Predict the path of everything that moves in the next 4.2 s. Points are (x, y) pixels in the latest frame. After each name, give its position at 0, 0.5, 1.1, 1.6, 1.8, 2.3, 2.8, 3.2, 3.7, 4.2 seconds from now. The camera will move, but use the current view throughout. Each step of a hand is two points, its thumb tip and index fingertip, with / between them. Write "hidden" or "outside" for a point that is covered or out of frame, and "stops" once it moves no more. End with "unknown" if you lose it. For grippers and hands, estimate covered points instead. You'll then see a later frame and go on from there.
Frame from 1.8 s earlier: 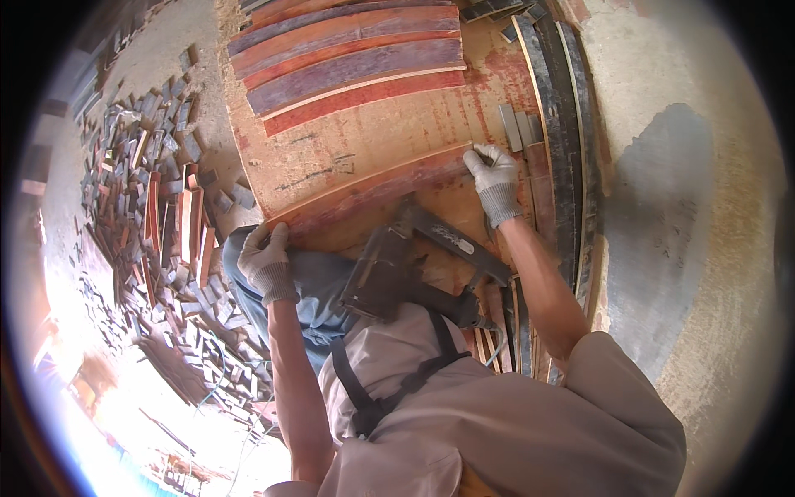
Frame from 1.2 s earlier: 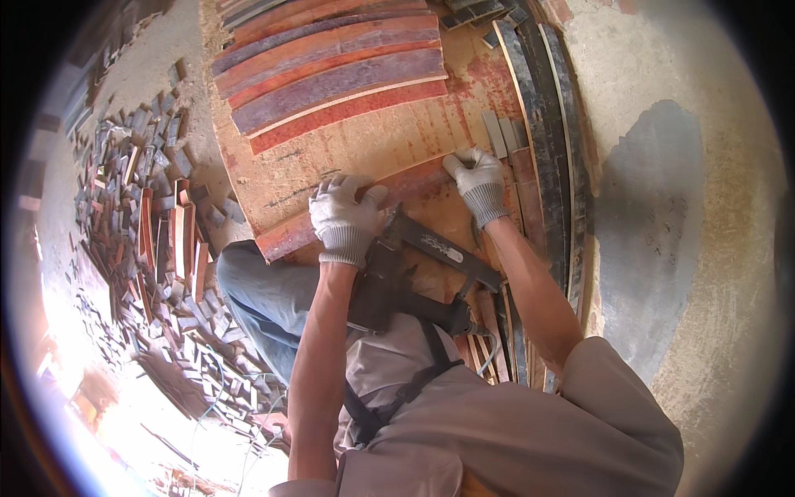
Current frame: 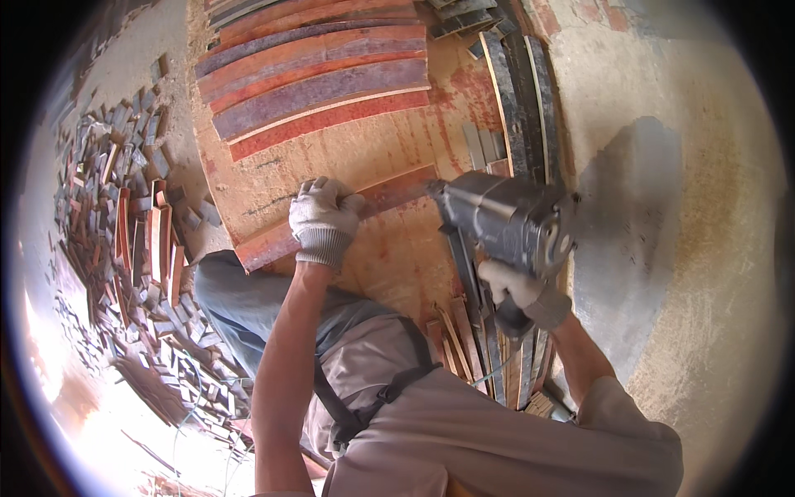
dark grey pneumatic nail gun: (497, 230) (498, 212) (479, 213) (460, 214) (455, 214) (462, 240) (446, 246) (429, 255) (414, 260) (464, 246)
reddish-brown pair of wood strips: (360, 207) (360, 206) (358, 203) (355, 203) (325, 221) (382, 197) (390, 193) (392, 190) (399, 179) (224, 217)
left hand: (353, 197)/(347, 198) (353, 196)/(345, 197) (356, 197)/(348, 196) (359, 198)/(346, 192) (270, 217)/(248, 231) (303, 233)/(313, 236) (326, 231)/(321, 229) (337, 234)/(327, 228) (339, 244)/(330, 231) (183, 298)/(158, 286)
right hand: (483, 268)/(484, 275) (490, 241)/(482, 236) (468, 248)/(469, 254) (497, 209)/(445, 233) (493, 211)/(446, 229) (452, 272)/(455, 286) (436, 278)/(444, 295) (419, 291)/(429, 306) (409, 298)/(420, 307) (470, 269)/(471, 286)

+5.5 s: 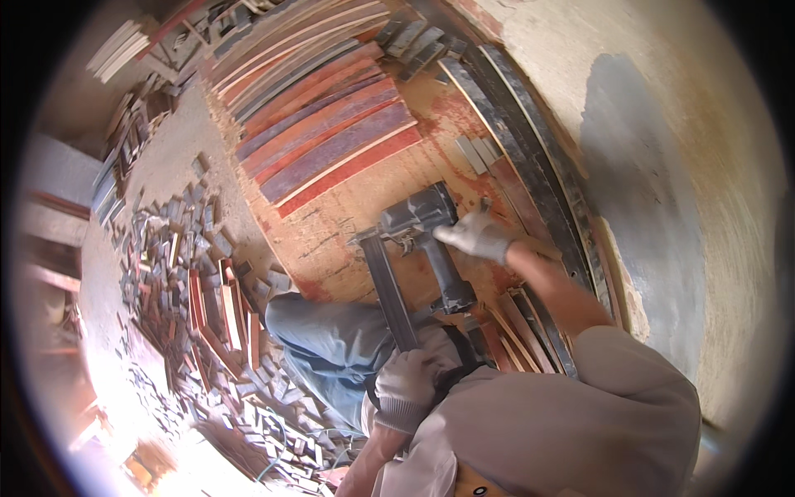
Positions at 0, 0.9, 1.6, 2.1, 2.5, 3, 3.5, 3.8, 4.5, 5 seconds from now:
dark grey pneumatic nail gun: (420, 236) (411, 240) (411, 240) (411, 243) (416, 238) (417, 237) (417, 237) (416, 242) (494, 172) (502, 207)
silver strip of nails: (471, 155) (400, 237) (415, 312) (398, 305) (381, 256) (381, 256) (384, 256) (380, 254) hidden hidden
silver strip of nails: (484, 152) (404, 241) (418, 319) (405, 317) (415, 315) (407, 319) (403, 302) (383, 300) hidden hidden
left hand: (433, 363)/(429, 355) (397, 257)/(389, 246) (334, 299)/(340, 290) (362, 293)/(381, 280) (367, 292)/(383, 288) (375, 300)/(397, 302) (429, 320)/(393, 306) (408, 341)/(369, 323) (437, 254)/(414, 246) (283, 194)/(267, 192)
right hand: (441, 224)/(453, 234) (434, 248)/(432, 239) (432, 320)/(428, 301) (412, 337)/(406, 311) (428, 327)/(430, 310) (417, 324)/(420, 307) (442, 238)/(448, 238) (420, 238)/(413, 249) (493, 212)/(499, 198) (512, 226)/(525, 193)

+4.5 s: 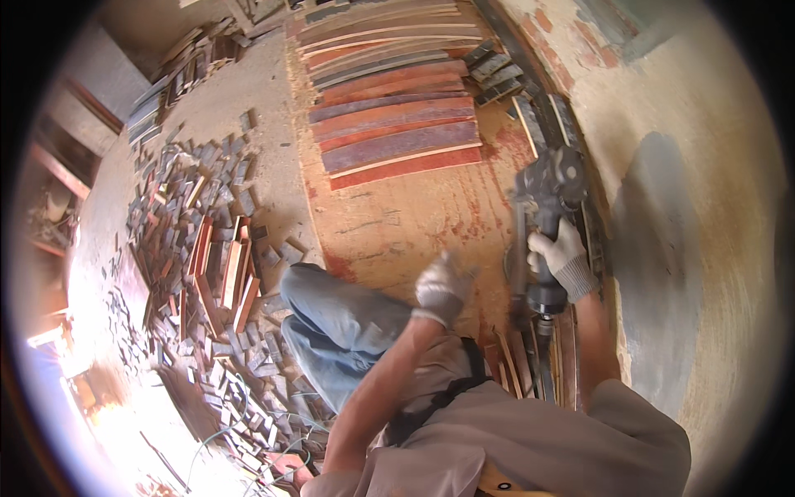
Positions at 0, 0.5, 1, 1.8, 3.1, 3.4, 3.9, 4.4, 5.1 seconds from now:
dark grey pneumatic nail gun: (544, 205) (536, 242) stops
purple and orange-red pair of wood strips: (400, 145) (398, 147) (397, 168) (392, 232) (396, 239) (391, 235) (395, 248) stops
left hand: (468, 267)/(447, 254) (337, 168)/(321, 163) (324, 193)/(318, 187) (319, 254)/(315, 242) (304, 247)/(303, 247) (303, 245)/(306, 247) (314, 257)/(306, 252) (311, 263)/(303, 259) (311, 265)/(304, 263)
right hand: (531, 241)/(538, 231) (538, 261)/(557, 235) (468, 154)/(479, 149) (460, 225)/(473, 219) (475, 212)/(472, 209) (475, 211)/(472, 208) (469, 227)/(469, 224) (470, 240)/(473, 234) (469, 239)/(473, 234)

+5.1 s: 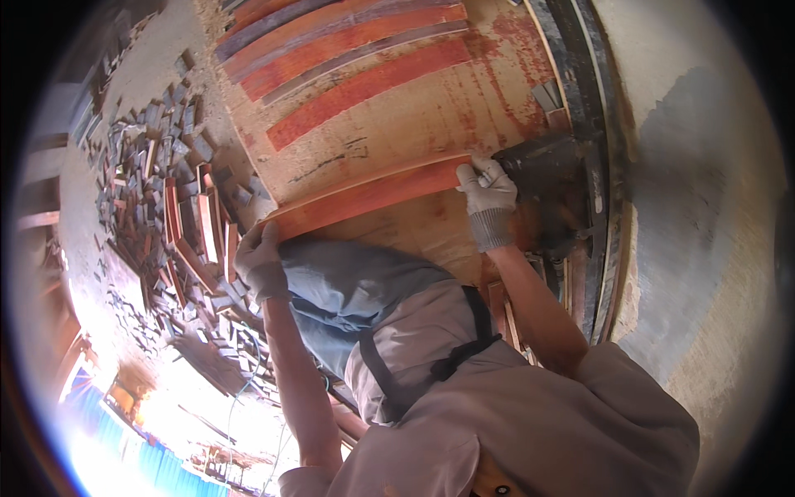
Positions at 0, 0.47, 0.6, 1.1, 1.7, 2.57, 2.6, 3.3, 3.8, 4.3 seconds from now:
dark grey pneumatic nail gun: (547, 184) (547, 184) (547, 184) (547, 184) (547, 184) (602, 210) (600, 214) (542, 208) (527, 209) (533, 218)
purple and orange-red pair of wood strips: (370, 195) (370, 194) (372, 192) (374, 193) (372, 192) (364, 195) (364, 196) (364, 197) (359, 196) (383, 176)
left hand: (271, 224)/(264, 221) (299, 206)/(277, 193) (380, 192)/(354, 165) (419, 197)/(406, 162) (423, 185)/(406, 162) (413, 166)/(407, 168) (413, 166)/(408, 168) (416, 166)/(406, 168) (407, 165)/(400, 164) (285, 202)/(284, 208)
right hand: (462, 163)/(466, 154) (457, 160)/(464, 158) (456, 161)/(462, 158) (454, 159)/(461, 155) (453, 158)/(460, 154) (569, 226)/(571, 230) (568, 234)/(569, 244) (518, 241)/(523, 262) (505, 244)/(507, 260) (515, 250)/(514, 266)

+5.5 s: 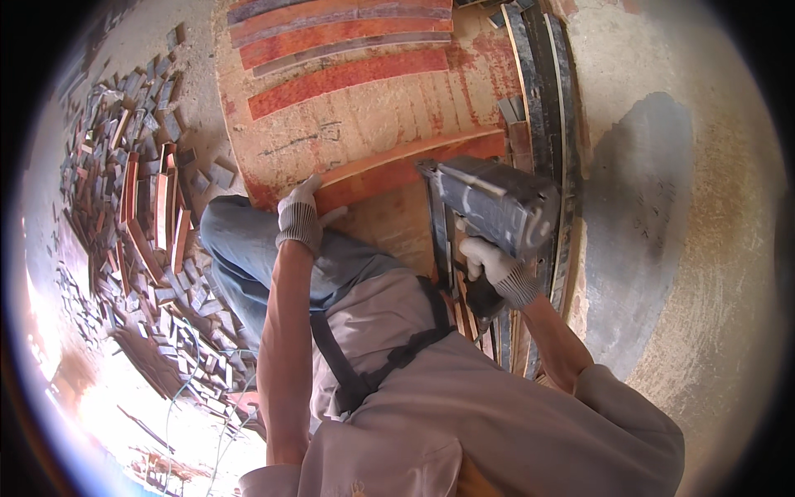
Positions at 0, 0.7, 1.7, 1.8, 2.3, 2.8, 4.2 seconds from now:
dark grey pneumatic nail gun: (489, 217) (463, 220) (391, 245) (386, 245) (399, 253) stops
purple and orange-red pair of wood strips: (404, 166) (415, 156) (245, 183) (175, 208) hidden hidden hidden
mottled orange-purple wood strip: (338, 16) (338, 16) (338, 16) (338, 16) (333, 22) (456, 11) (360, 174)
red-orange wood strip: (343, 34) (343, 34) (343, 34) (343, 34) (343, 34) (346, 51) (349, 149)
left hand: (320, 178)/(318, 176) (364, 211)/(336, 181) (162, 234)/(162, 226) (116, 266)/(123, 272) (244, 136)/(219, 115) (275, 117)/(263, 93) (239, 158)/(237, 156)
right hand: (464, 237)/(465, 256) (441, 252)/(445, 258) (402, 276)/(426, 224) (404, 275)/(417, 231) (432, 31)/(434, 13) (555, 95)/(545, 81) (454, 138)/(450, 137)

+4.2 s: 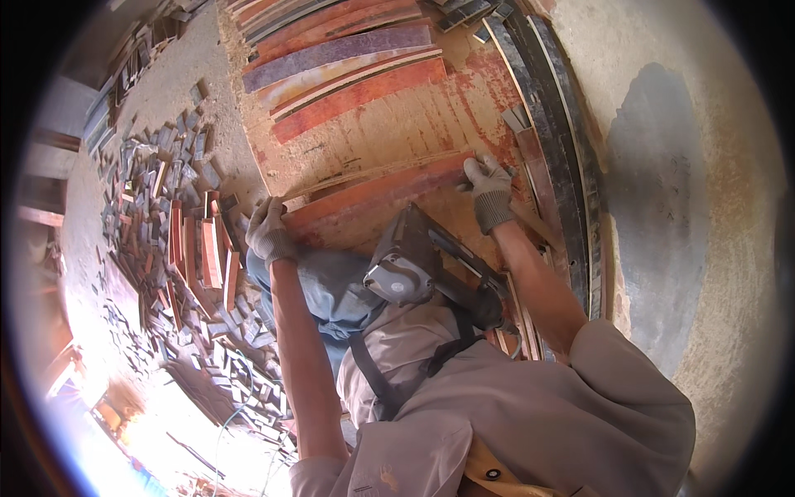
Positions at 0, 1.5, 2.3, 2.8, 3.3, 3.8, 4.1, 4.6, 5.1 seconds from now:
dark grey pneumatic nail gun: (422, 267) (422, 267) (422, 267) (422, 267) (422, 267) (422, 267) (422, 269) (521, 181) (518, 179)
left hand: (276, 200)/(274, 198) (291, 231)/(283, 225) (290, 231)/(284, 225) (293, 230)/(286, 225) (330, 206)/(323, 188) (372, 188)/(366, 185) stops
right hand: (467, 157)/(464, 156) (460, 168)/(461, 160) (459, 170)/(463, 163) (461, 165)/(464, 161) (454, 163)/(458, 163) (468, 227)/(477, 188) (441, 292)/(446, 247) (513, 217)/(519, 235) (512, 211)/(513, 225)

